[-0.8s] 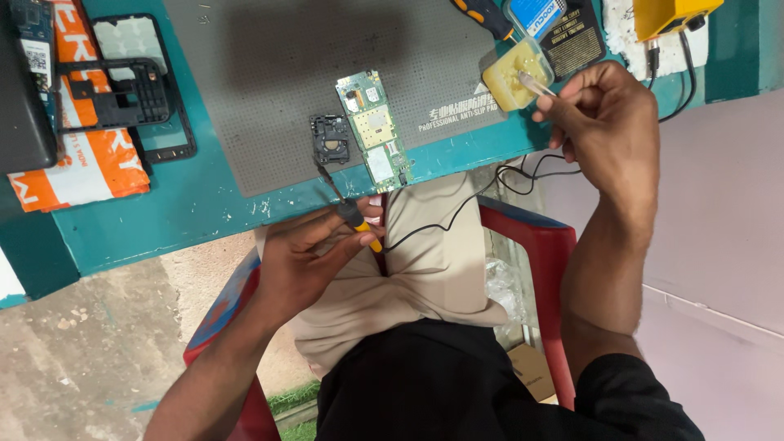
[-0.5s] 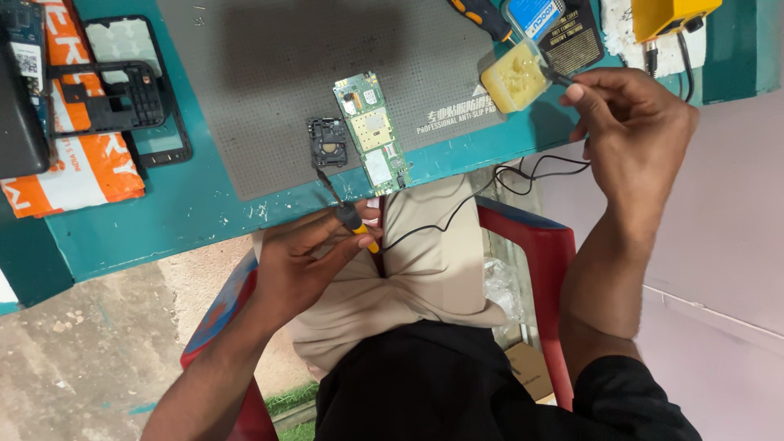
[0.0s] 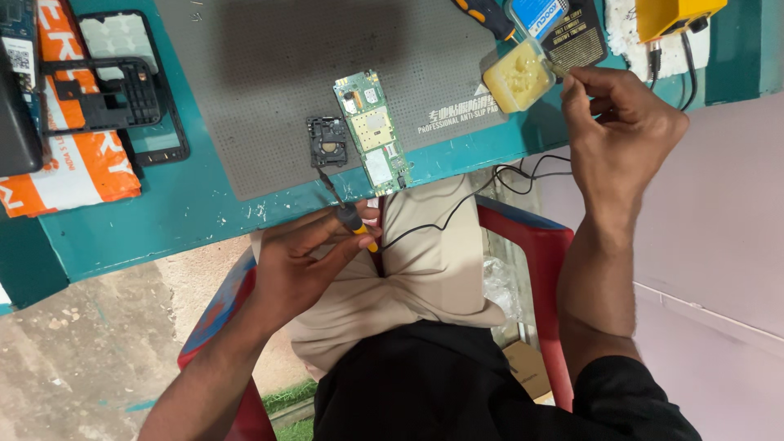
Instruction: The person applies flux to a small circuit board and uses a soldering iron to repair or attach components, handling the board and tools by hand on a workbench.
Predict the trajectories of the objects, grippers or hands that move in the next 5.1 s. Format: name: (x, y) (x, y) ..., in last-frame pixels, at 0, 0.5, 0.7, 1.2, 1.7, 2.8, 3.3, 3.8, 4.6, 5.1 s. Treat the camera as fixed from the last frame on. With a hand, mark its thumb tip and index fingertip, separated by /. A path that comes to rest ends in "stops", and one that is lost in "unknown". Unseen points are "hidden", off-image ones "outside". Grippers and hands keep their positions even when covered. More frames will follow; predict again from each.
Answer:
soldering iron with yellow and black handle: (348, 216) (348, 215) (350, 216) (351, 215) (352, 215) (352, 214) (362, 210) stops
metal tweezers: (560, 72) (557, 68) (555, 67) (555, 63) (558, 73) (556, 84) (423, 127) (386, 131) stops
right hand: (575, 80)/(576, 75) (572, 77)/(572, 66) (567, 77)/(566, 70) (572, 77)/(572, 63) (576, 88)/(569, 77) (564, 99)/(572, 89) (438, 136)/(441, 128) (403, 136)/(399, 130) stops

